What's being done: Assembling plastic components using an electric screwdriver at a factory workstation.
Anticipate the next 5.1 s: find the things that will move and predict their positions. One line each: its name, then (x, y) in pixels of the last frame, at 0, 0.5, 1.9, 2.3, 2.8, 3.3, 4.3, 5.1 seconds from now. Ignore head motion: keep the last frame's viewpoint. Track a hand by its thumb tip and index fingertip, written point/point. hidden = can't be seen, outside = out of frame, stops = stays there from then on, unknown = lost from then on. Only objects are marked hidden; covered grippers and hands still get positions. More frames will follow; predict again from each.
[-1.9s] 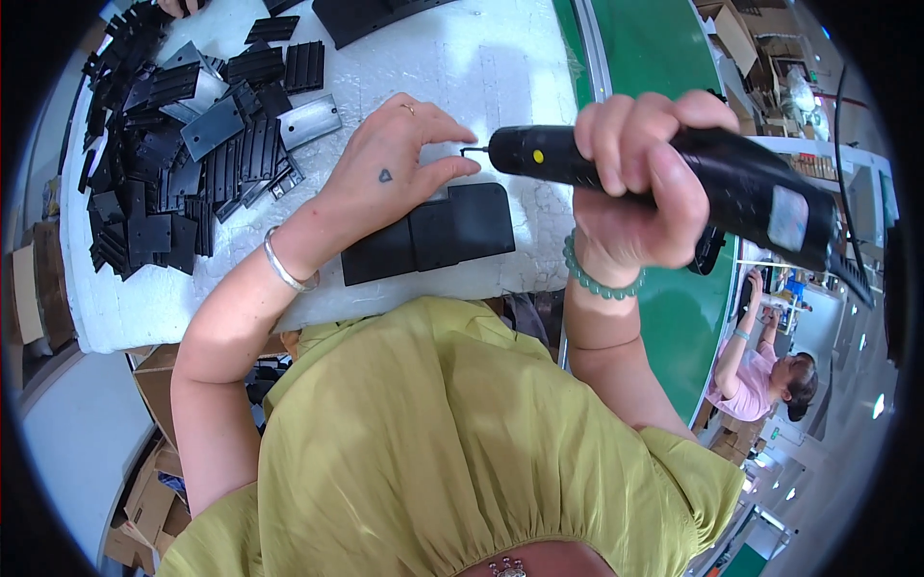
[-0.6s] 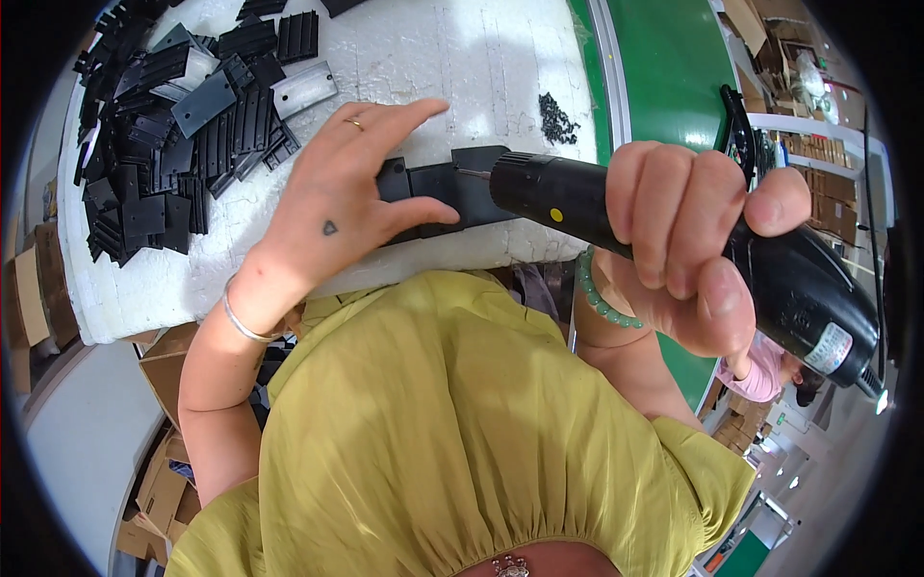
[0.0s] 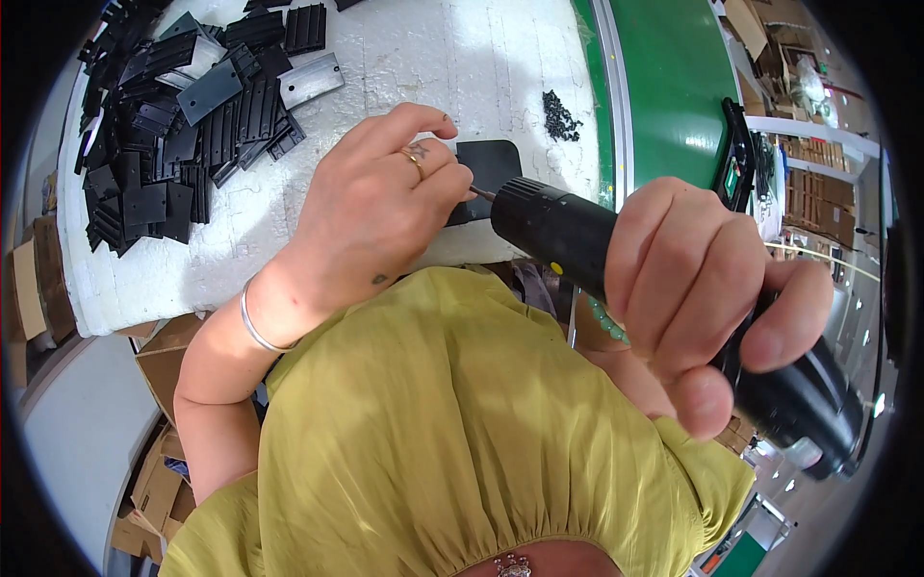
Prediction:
black electric screwdriver: (686, 300) (677, 287) (582, 295) (558, 292) (617, 275) (616, 143) (589, 153) (736, 157)
black hinged plastic assembly: (465, 180) (465, 180) (452, 188) (456, 187) (445, 179) (479, 100) (78, 271) (73, 279)
metal screwdriver bit: (484, 193) (478, 197) (414, 231) (403, 231) hidden hidden hidden hidden
left hand: (442, 191)/(462, 176) (419, 174)/(432, 110) (445, 192)/(428, 156) (447, 193)/(430, 155) (441, 182)/(423, 146) (470, 136)/(439, 52) (80, 300)/(75, 302) (379, 11)/outside
right hand: (665, 420)/(755, 364) (679, 349)/(766, 285) (538, 311)/(604, 253) (511, 329)/(584, 277) (582, 280)/(634, 190) (496, 171)/(532, 79) (521, 146)/(551, 78) (717, 119)/(741, 104)

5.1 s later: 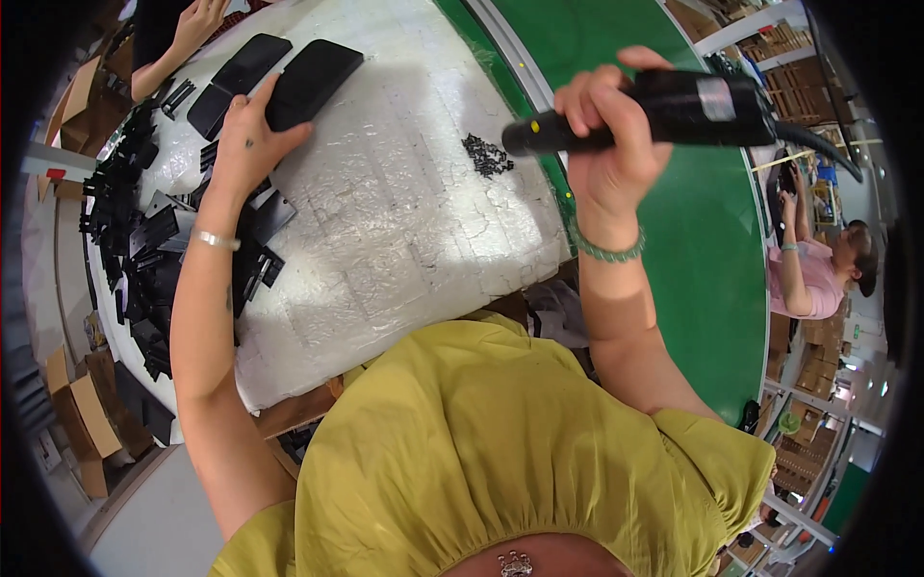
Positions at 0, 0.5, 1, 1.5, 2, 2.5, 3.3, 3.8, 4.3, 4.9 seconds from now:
black electric screwdriver: (642, 113) (627, 93) (663, 127) (676, 145) (688, 185) (600, 221) (403, 236) (402, 214) (590, 121) (622, 182)
black hinged plastic assembly: (310, 84) (388, 260) (394, 270) (394, 270) (394, 270) (394, 270) (389, 270) (392, 268) (381, 269) (379, 267)
metal screwdriver bit: hidden (519, 138) (514, 143) (507, 139) (505, 156) (399, 222) hidden hidden (455, 188) (438, 209)
left hand: (304, 128)/(276, 73) (373, 322)/(355, 220) (480, 170)/(481, 142) (465, 164)/(476, 144) (474, 172)/(475, 158) (376, 200)/(368, 141) (392, 260)/(373, 230) (395, 260)/(377, 228) (368, 241)/(349, 224) (449, 216)/(442, 201)
right hand: (600, 88)/(622, 51) (586, 72)/(602, 52) (628, 101)/(651, 65) (672, 134)/(698, 77) (709, 196)/(755, 113) (601, 236)/(639, 124) (348, 258)/(336, 185) (336, 258)/(330, 199) (546, 108)/(562, 65) (635, 171)/(663, 87)

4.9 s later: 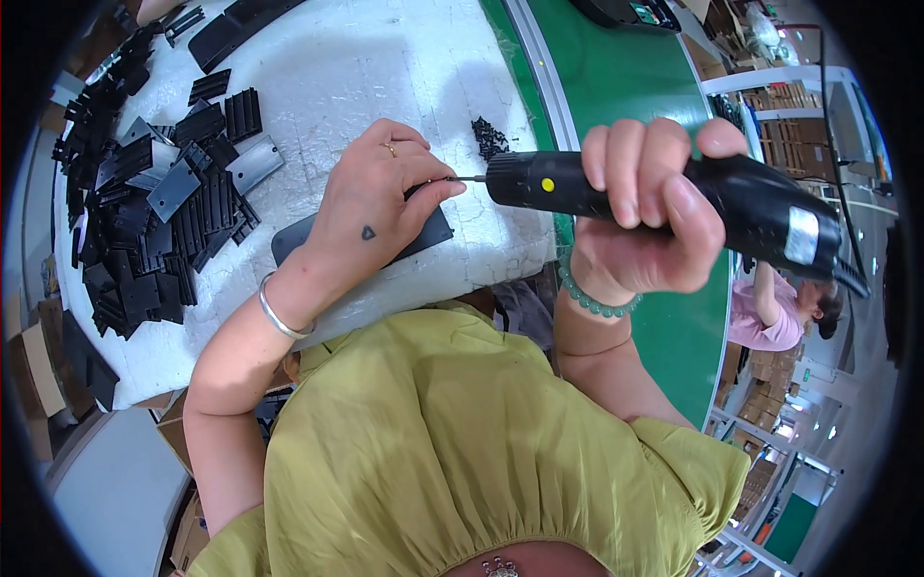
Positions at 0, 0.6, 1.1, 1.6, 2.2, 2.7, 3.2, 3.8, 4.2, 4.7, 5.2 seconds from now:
black electric screwdriver: (667, 192) (663, 264) (562, 307) (465, 347) (430, 332) (464, 156) (590, 174) (435, 154) (448, 143) (511, 116) (679, 203)
black hinged plastic assembly: (90, 361) (90, 361) (90, 361) (90, 361) (90, 361) (90, 361) (90, 361) (97, 366) (145, 461) hidden hidden
black hinged plastic assembly: (372, 235) (372, 235) (372, 235) (370, 234) (369, 232) (345, 145) (455, 182) (84, 358) (140, 458) hidden hidden
black hinged plastic assembly: (238, 25) (238, 25) (238, 25) (238, 25) (238, 25) (238, 25) (238, 25) (238, 25) (238, 25) (238, 25) (258, 7)
metal screwdriver bit: (472, 179) (445, 217) (365, 277) (313, 306) hidden hidden hidden (387, 301) (392, 287) (410, 246) (557, 228)
left hand: (454, 194)/(449, 177) (445, 213)/(440, 206) (350, 214)/(343, 150) (374, 242)/(349, 201) (374, 238)/(353, 201) (334, 179)/(319, 129) (151, 256)/(201, 230) (96, 395)/(100, 389) (157, 491)/(151, 473) (87, 319)/(77, 302) (250, 39)/outside
right hand: (682, 185)/(721, 119) (663, 320)/(751, 250) (558, 339)/(619, 263) (401, 363)/(410, 327) (367, 337)/(399, 284) (394, 207)/(429, 91) (503, 249)/(507, 120) (394, 150)/(388, 96) (402, 154)/(401, 103) (458, 125)/(460, 75) (662, 182)/(668, 142)

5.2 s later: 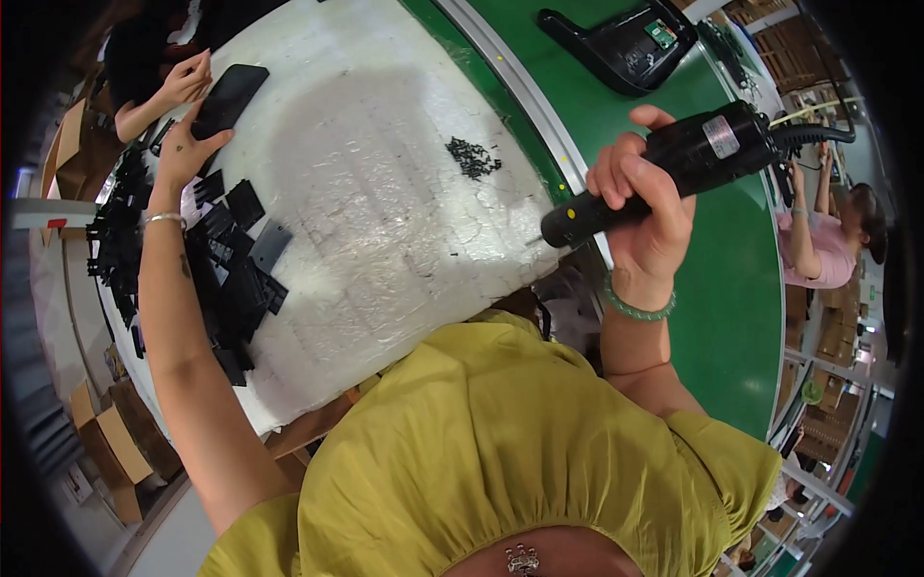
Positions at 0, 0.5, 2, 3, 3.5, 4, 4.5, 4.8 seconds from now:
black electric screwdriver: (657, 173) (618, 95) (424, 257) (361, 249) (591, 67) (588, 82) (644, 135) (639, 149)
black hinged plastic assembly: (221, 105) (383, 261) (377, 271) (392, 272) (389, 267) (391, 263) (394, 274) (394, 274)
metal screwdriver bit: (533, 241) (504, 143) hidden hidden hidden (481, 153) (464, 161) (449, 175)
left hand: (227, 134)/(202, 98) (370, 314)/(357, 230) (374, 269)/(341, 225) (386, 261)/(370, 239) (373, 273)/(352, 241) (397, 251)/(380, 221) (468, 166)/(463, 147) (468, 177)/(448, 162)
right hand: (628, 158)/(627, 107) (585, 74)/(598, 48) (393, 264)/(336, 172) (315, 277)/(302, 243) (529, 56)/(539, 18) (544, 70)/(557, 44) (648, 120)/(662, 52) (654, 136)/(673, 61)

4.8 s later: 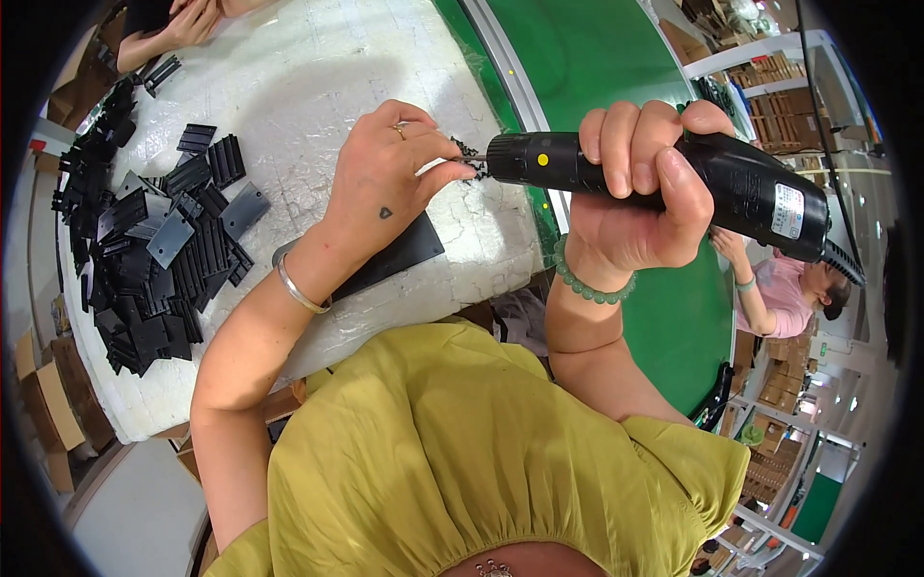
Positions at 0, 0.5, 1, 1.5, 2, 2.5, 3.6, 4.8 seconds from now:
black electric screwdriver: (657, 173) (612, 240) (447, 336) (386, 349) (383, 329) (442, 194) (355, 186) hidden
black hinged plastic assembly: (372, 260) (372, 260) (357, 253) (361, 252) (360, 246) (331, 190) (117, 392) hidden
metal screwdriver bit: (474, 159) (402, 212) (308, 315) (290, 318) (332, 323) (368, 327) hidden hidden
left hand: (467, 174)/(451, 155) (436, 223)/(424, 163) (357, 252)/(329, 216) (364, 256)/(339, 223) (361, 247)/(337, 216) (350, 222)/(322, 159) (128, 404)/(114, 396) unknown
right hand: (674, 165)/(703, 107) (615, 253)/(656, 174) (423, 350)/(425, 291) (356, 375)/(381, 325) (371, 340)/(370, 286) (367, 227)/(390, 137) (301, 221)/(299, 177) unknown

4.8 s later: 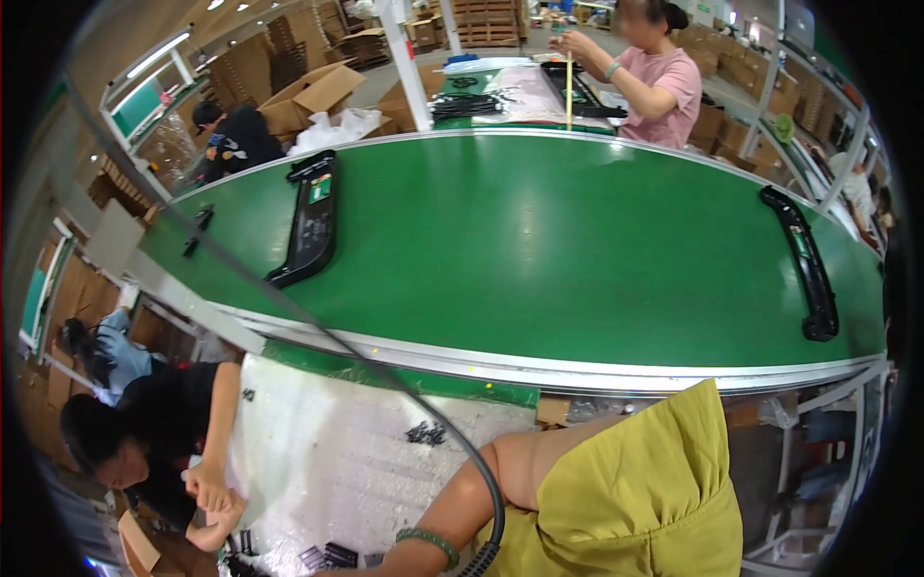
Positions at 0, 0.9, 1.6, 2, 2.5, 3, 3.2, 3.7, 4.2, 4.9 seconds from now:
black electric screwdriver: hidden (282, 535) outside outside outside outside outside outside outside (284, 571)
left hand: (221, 565)/(217, 529) outside/(220, 576) outside outside (252, 563)/(214, 570) outside outside (275, 571)/outside (274, 564)/outside (289, 551)/(230, 562)
right hand: outside (271, 560)/(262, 563) outside outside outside unknown

